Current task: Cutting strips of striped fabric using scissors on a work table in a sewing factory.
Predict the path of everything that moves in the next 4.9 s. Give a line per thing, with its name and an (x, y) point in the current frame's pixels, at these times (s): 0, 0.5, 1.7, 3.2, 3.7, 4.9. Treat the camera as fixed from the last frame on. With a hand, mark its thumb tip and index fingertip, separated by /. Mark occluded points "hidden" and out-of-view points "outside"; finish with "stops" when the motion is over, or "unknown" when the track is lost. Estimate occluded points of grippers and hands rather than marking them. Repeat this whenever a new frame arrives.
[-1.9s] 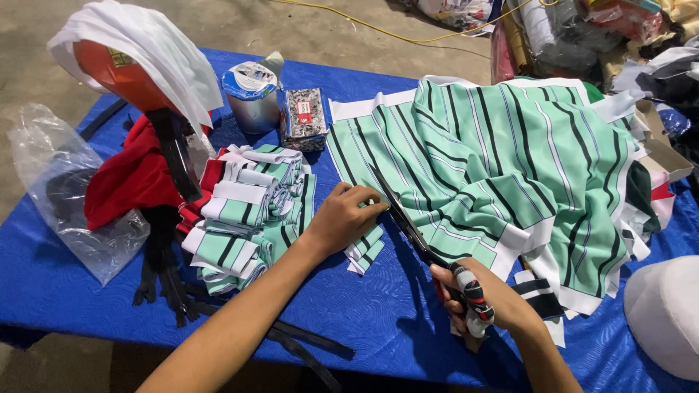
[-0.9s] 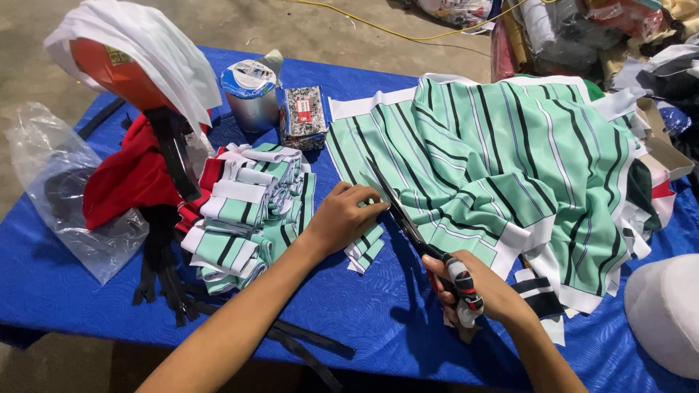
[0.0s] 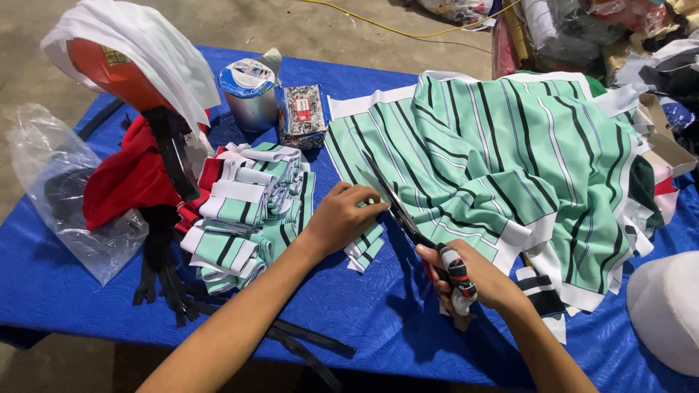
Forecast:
large tailor scissors: (421, 240) (420, 239) (410, 226) (417, 225) (464, 192) (479, 185)
large green striped fabric: (493, 171) (493, 171) (493, 171) (493, 171) (497, 172) (533, 175)
green striped fabric strip: (363, 238) (362, 237) (360, 238) (354, 229) (375, 212) (375, 212)
left hand: (377, 211)/(386, 208) (377, 212)/(386, 209) (379, 214)/(386, 212) (357, 203)/(355, 198) (420, 263)/(425, 236) (459, 198)/(451, 176)
right hand: (411, 253)/(434, 286) (412, 250)/(431, 287) (403, 240)/(425, 269) (419, 236)/(437, 269) (504, 192)/(469, 229) (491, 189)/(465, 210)

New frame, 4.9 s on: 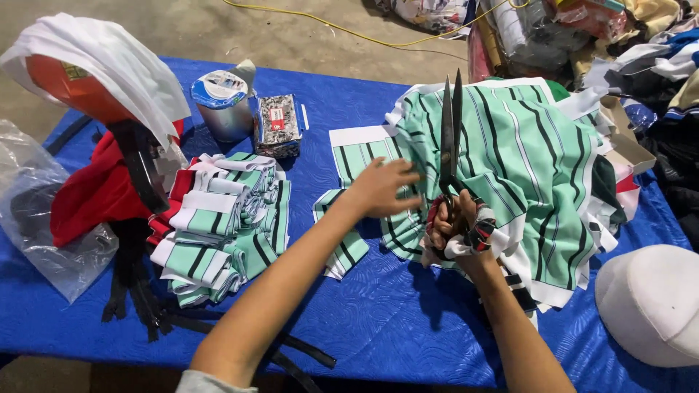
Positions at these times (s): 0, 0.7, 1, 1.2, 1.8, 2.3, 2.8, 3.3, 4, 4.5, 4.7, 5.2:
large tailor scissors: (450, 188) (440, 189) (418, 236) (411, 269) (393, 247) (391, 241) (386, 241) (387, 240) (388, 241) (386, 235) (386, 235) (385, 228)
large green striped fabric: (491, 177) (465, 179) stops
green striped fabric strip: (340, 231) (332, 233) (321, 233) (315, 234) (321, 231) stops
left hand: (427, 201)/(421, 180) (349, 196)/(343, 188) (341, 187)/(342, 181) (342, 185)/(343, 179) (345, 196)/(347, 190) (348, 198)/(351, 192) stops
right hand: (461, 192)/(438, 213) (446, 183)/(433, 215) (433, 224)/(437, 278) (427, 262)/(434, 311) (393, 245)/(406, 286) (375, 253)/(390, 288) (376, 248)/(393, 290) (383, 245)/(398, 283) (381, 248)/(397, 284) (378, 243)/(395, 283) stops

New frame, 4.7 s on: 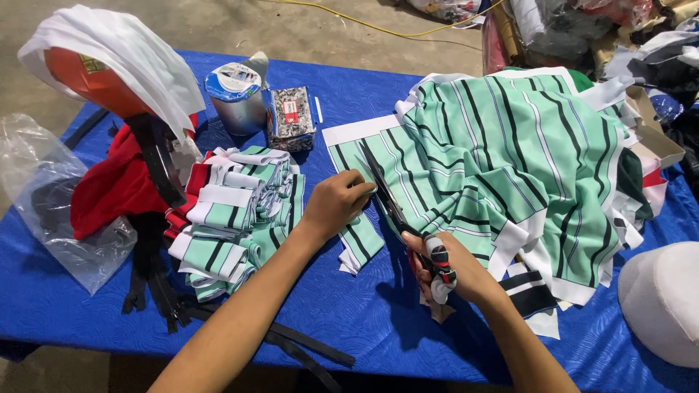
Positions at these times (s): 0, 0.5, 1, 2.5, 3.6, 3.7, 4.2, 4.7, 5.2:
large tailor scissors: (407, 230) (406, 224) (402, 217) (395, 211) (399, 215) (399, 214) (397, 208) (397, 209) (390, 200)
green striped fabric strip: (356, 225) (356, 223) (355, 217) (355, 213) (354, 214) (354, 213) (353, 213) (353, 212) (352, 207)
left hand: (365, 194)/(369, 190) (366, 195)/(371, 191) (365, 179)/(364, 179) (367, 201)/(354, 179) stops
right hand: (398, 234)/(416, 278) (397, 240)/(419, 277) (407, 236)/(407, 257) (389, 216)/(405, 252) (396, 225)/(419, 260) (395, 226)/(418, 260) (394, 214)/(413, 247) (394, 218)/(413, 252) (386, 210)/(405, 243)

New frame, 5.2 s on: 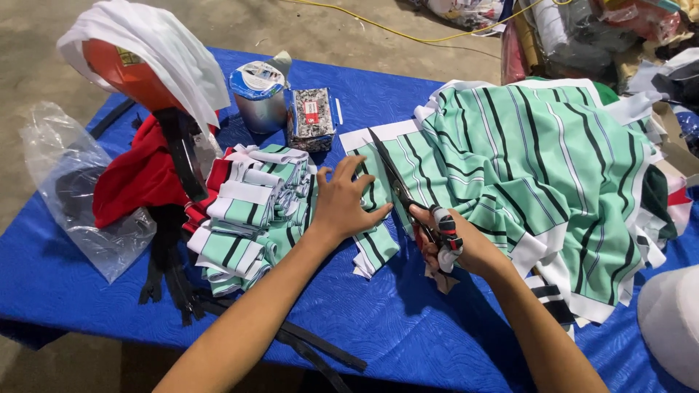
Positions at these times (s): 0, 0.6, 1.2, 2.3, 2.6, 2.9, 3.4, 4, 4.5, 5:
large tailor scissors: (411, 205) (409, 205) (405, 200) (395, 191) (395, 190) (396, 190) (396, 189) (391, 183) (391, 180) (386, 175)
left hand: (388, 207)/(372, 182) (389, 206)/(372, 182) (388, 207)/(373, 182) (370, 191)/(360, 162) (371, 194)/(357, 157) (372, 196)/(354, 161) stops
right hand: (406, 215)/(424, 249) (419, 207)/(417, 244) (400, 204)/(423, 241) (391, 196)/(412, 231) (390, 193)/(412, 230) (391, 194)/(412, 229) (391, 195)/(414, 230) (384, 189)/(404, 222) (382, 181)/(399, 218) (379, 181)/(396, 214)

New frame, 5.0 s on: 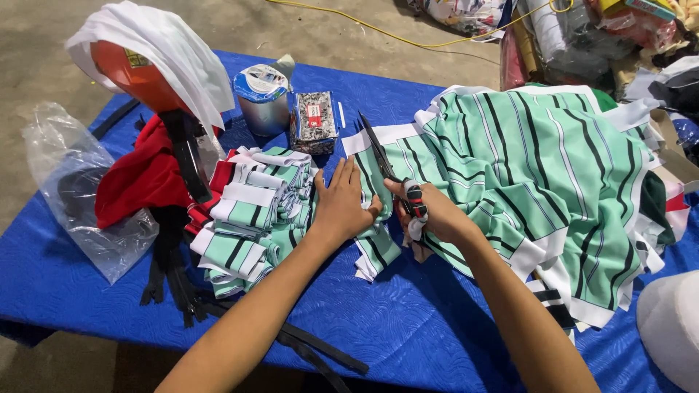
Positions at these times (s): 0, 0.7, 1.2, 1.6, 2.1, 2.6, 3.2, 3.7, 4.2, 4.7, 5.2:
large tailor scissors: (392, 179) (465, 188) (526, 193) stops
green striped fabric strip: (372, 211) (372, 197) (390, 219) (393, 212) (411, 202) (402, 137) (383, 173) (389, 201) (389, 201) (385, 187) (380, 180)
left hand: (375, 201)/(357, 167) (371, 175)/(368, 172) (397, 199)/(400, 183) (409, 217)/(401, 185) (401, 221)/(399, 220) (364, 113)/(376, 104) (393, 209)/(398, 191) (401, 247)/(401, 200) (400, 240)/(400, 187) (379, 229)/(396, 207) (369, 203)/(380, 195)
right hand: (382, 184)/(398, 217) (442, 198)/(465, 220) (457, 194)/(466, 185) (419, 204)/(423, 202) (455, 190)/(463, 172) (483, 196)/(487, 182) (401, 272)/(403, 247) (386, 328)/(387, 317) (400, 314)/(400, 305) (399, 234)/(396, 229) (396, 227)/(406, 213)

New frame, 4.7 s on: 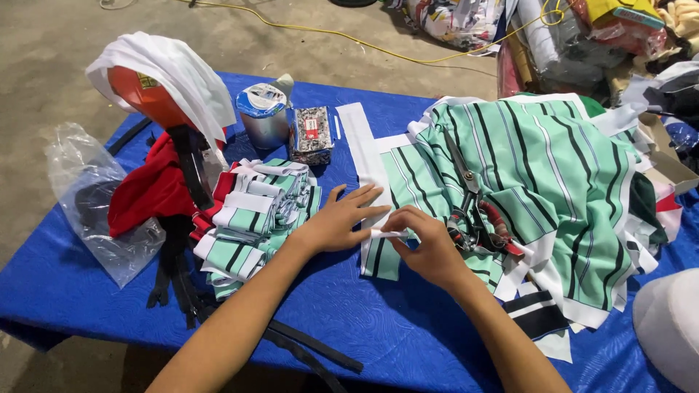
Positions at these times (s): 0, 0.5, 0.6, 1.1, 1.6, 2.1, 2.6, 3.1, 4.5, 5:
green striped fabric strip: (375, 192) (372, 187) (373, 186) (370, 188) (371, 190) (372, 195) (372, 195) (369, 200) (369, 210) (370, 222)
left hand: (371, 232)/(388, 212) (362, 209)/(373, 201) (357, 206)/(367, 179) (360, 207)/(380, 193) (372, 215)/(379, 200) (383, 228)/(389, 205) (385, 239)/(390, 208) (380, 233)/(385, 207) (378, 227)/(368, 206) (382, 231)/(373, 206)
right hand: (388, 236)/(384, 231) (384, 229)/(393, 215) (377, 253)/(380, 231) (374, 264)/(379, 260) (375, 273)/(380, 269) (369, 278)/(374, 275) (368, 272)/(376, 270) (377, 253)/(374, 250) (378, 274)/(385, 264) (376, 289)/(380, 284)

